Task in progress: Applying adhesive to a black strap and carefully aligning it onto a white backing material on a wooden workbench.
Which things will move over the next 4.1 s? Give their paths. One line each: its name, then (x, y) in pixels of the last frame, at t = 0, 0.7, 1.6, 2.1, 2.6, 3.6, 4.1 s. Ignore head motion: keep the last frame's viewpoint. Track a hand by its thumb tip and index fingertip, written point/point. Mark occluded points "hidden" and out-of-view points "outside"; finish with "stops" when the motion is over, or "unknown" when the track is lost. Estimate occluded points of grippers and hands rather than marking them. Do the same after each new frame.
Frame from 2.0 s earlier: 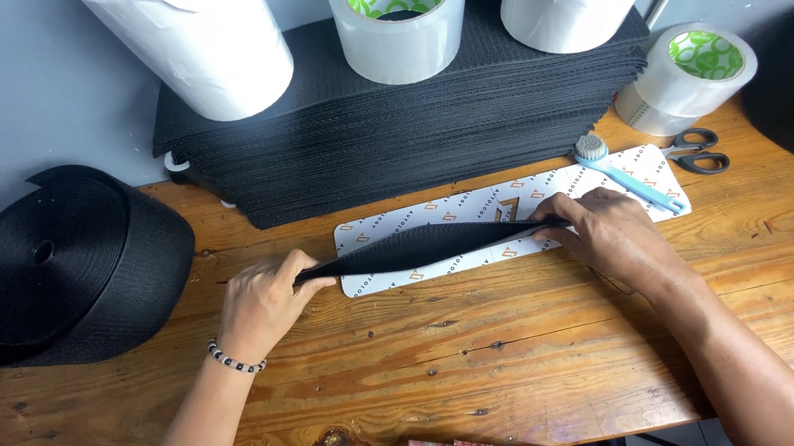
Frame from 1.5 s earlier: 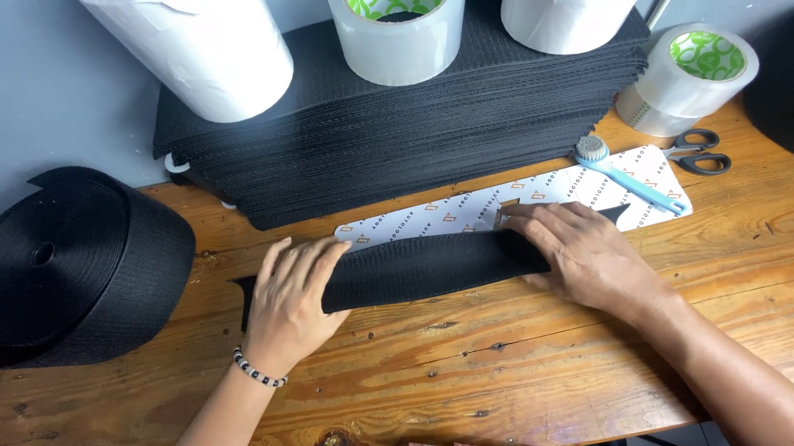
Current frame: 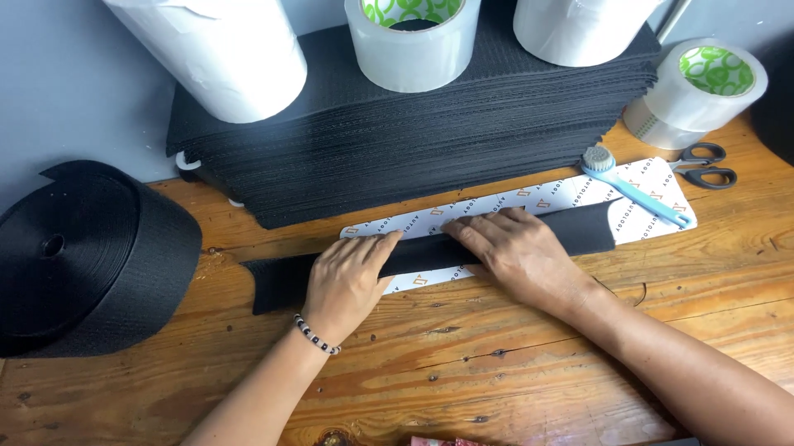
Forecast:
black strap with rounded corners: (432, 253) (422, 237) (420, 229) (424, 249) (465, 224) (465, 215) (461, 230)
left hand: (393, 265)/(396, 237) (376, 254)/(378, 228) (369, 252)/(367, 223) (394, 267)/(391, 238) (366, 251)/(361, 222) (335, 245)/(327, 230) (356, 260)/(357, 213)
right hand: (458, 256)/(454, 233) (516, 225)/(522, 209) (533, 218)/(532, 196) (485, 252)/(474, 226) (505, 225)/(508, 216) (524, 221)/(529, 203) (497, 246)/(500, 212)

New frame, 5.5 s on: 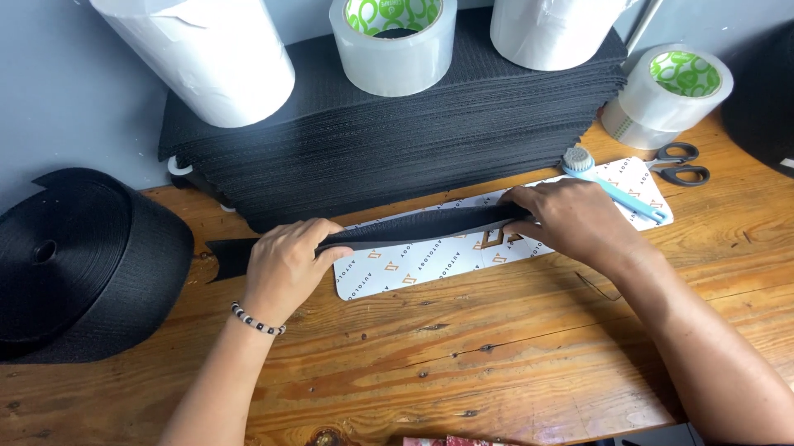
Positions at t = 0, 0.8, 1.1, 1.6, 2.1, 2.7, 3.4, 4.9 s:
black strap with rounded corners: (403, 228) (402, 231) (405, 229) (408, 232) (408, 235) (408, 238) (414, 241) (406, 234)
white label roll: (556, 26) (556, 26) (556, 26) (556, 26) (556, 26) (556, 26) (556, 26) outside
left hand: (345, 249)/(338, 234) (361, 271)/(350, 203) (368, 275)/(355, 200) (364, 279)/(354, 201) (278, 262)/(257, 223) (379, 303)/(364, 220) (382, 295)/(363, 218) (382, 276)/(378, 234)
right hand: (514, 229)/(516, 202) (541, 240)/(534, 176) (548, 257)/(526, 156) (560, 200)/(561, 178) (550, 201)/(564, 179) (556, 199)/(566, 186) (567, 194)/(571, 170) outside

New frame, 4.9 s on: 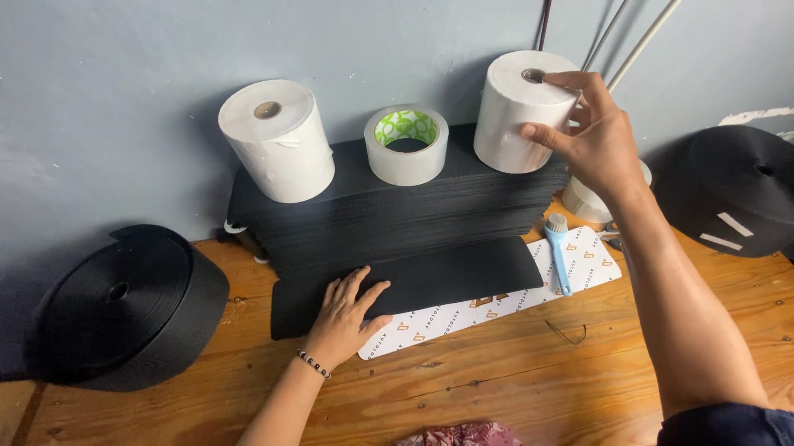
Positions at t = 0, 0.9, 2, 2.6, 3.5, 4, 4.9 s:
white label roll: (524, 111) (566, 336) (563, 375) stops
white label roll: (278, 140) (278, 140) (278, 140) (278, 140) (278, 140) (280, 140) (274, 365)
clear tape roll with green core: (406, 144) (406, 144) (406, 144) (418, 167) (413, 413) (423, 409) (423, 409)
left hand: (389, 318)/(387, 284) (389, 320)/(387, 284) (426, 183)/(396, 125) (436, 219)/(404, 189) outside/(415, 423) (315, 153)/(228, 87) (306, 405)/(255, 357)
right hand: (522, 129)/(547, 84) (592, 393)/(579, 324) (520, 191)/(528, 153) (526, 197)/(538, 155) (532, 202)/(537, 160) stops

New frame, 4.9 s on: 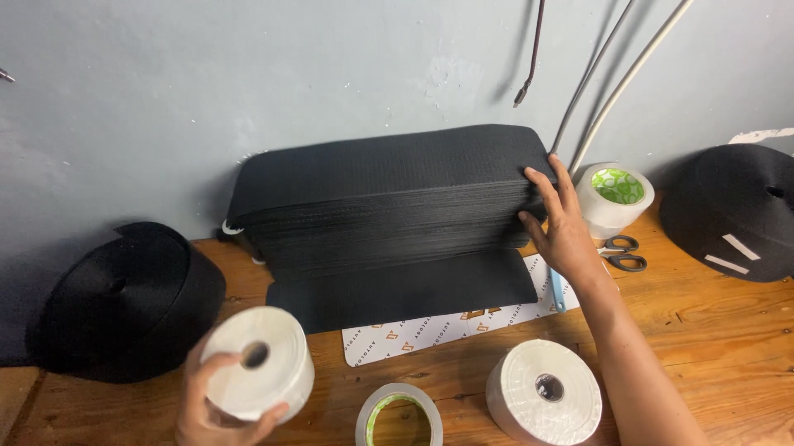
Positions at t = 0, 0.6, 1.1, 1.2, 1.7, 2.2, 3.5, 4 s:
black strap with rounded corners: (402, 289) (402, 289) (402, 289) (402, 289) (401, 293) (403, 293) (401, 299) (410, 268)
white label roll: (258, 365) (273, 402) (276, 401) (275, 400) (276, 398) (280, 395) (280, 380) (280, 380)
left hand: (283, 407)/(234, 356) outside/(283, 417) (294, 440)/(280, 415) outside/(282, 416) (292, 430)/(282, 418) (312, 410)/(280, 417) (273, 308)/(271, 295) (235, 286)/(222, 276)
right hand: (524, 214)/(529, 172) (543, 211)/(549, 168) (518, 281)/(525, 268) (516, 280)/(524, 268) (515, 278)/(523, 267) (514, 278)/(522, 267) (522, 272)/(534, 251) (574, 231)/(598, 192)

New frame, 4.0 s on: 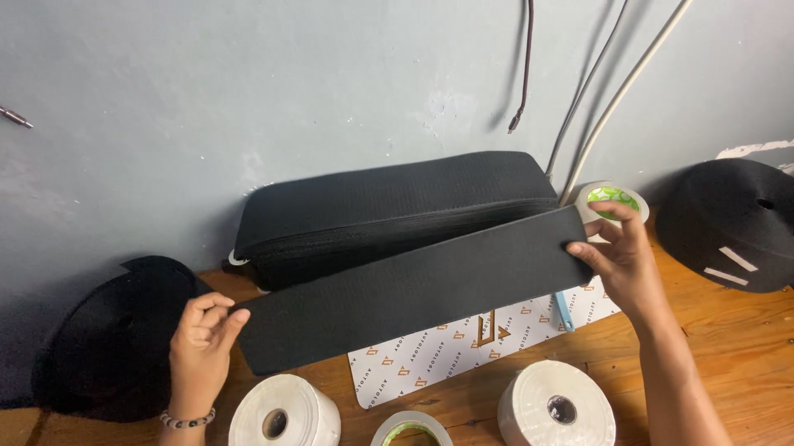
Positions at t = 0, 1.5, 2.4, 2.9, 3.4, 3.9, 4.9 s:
black strap with rounded corners: (416, 291) (393, 187) stops
left hand: (243, 316)/(231, 306) (264, 236)/(249, 204) (262, 241)/(254, 214) (267, 239)/(258, 215) (267, 238)/(259, 213) (263, 239)/(254, 213) (260, 237)/(249, 213)
right hand: (574, 249)/(595, 210) (544, 185)/(548, 167) (539, 201)/(538, 180) (538, 204)/(540, 184) (538, 203)/(540, 184) (534, 204)/(534, 183) (535, 204)/(532, 182)

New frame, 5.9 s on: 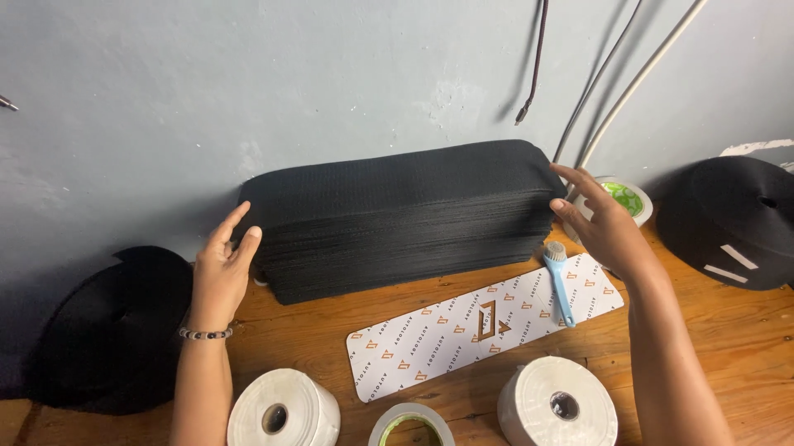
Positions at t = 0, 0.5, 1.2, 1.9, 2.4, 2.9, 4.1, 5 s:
white label roll: (557, 404) (552, 404) (596, 283) (513, 139) stops
white label roll: (283, 410) (283, 410) (283, 410) (283, 410) (283, 410) (286, 407) (269, 169) (258, 173)
clear tape roll with green core: (412, 427) (412, 427) (412, 427) (412, 427) (412, 427) (410, 420) (407, 416) (419, 160)
left hand: (256, 230)/(249, 203) (252, 318)/(241, 295) (283, 326)/(293, 319) (282, 326)/(295, 321) (246, 355)/(266, 333) (244, 443)/(231, 404) (295, 183)/(219, 134) (294, 321)/(270, 289)
right hand: (554, 203)/(548, 171) outside/(536, 399) (601, 340)/(628, 272) (496, 140)/(533, 110) outside/(423, 400) (435, 444)/outside outside/(421, 429) (408, 220)/(436, 184)

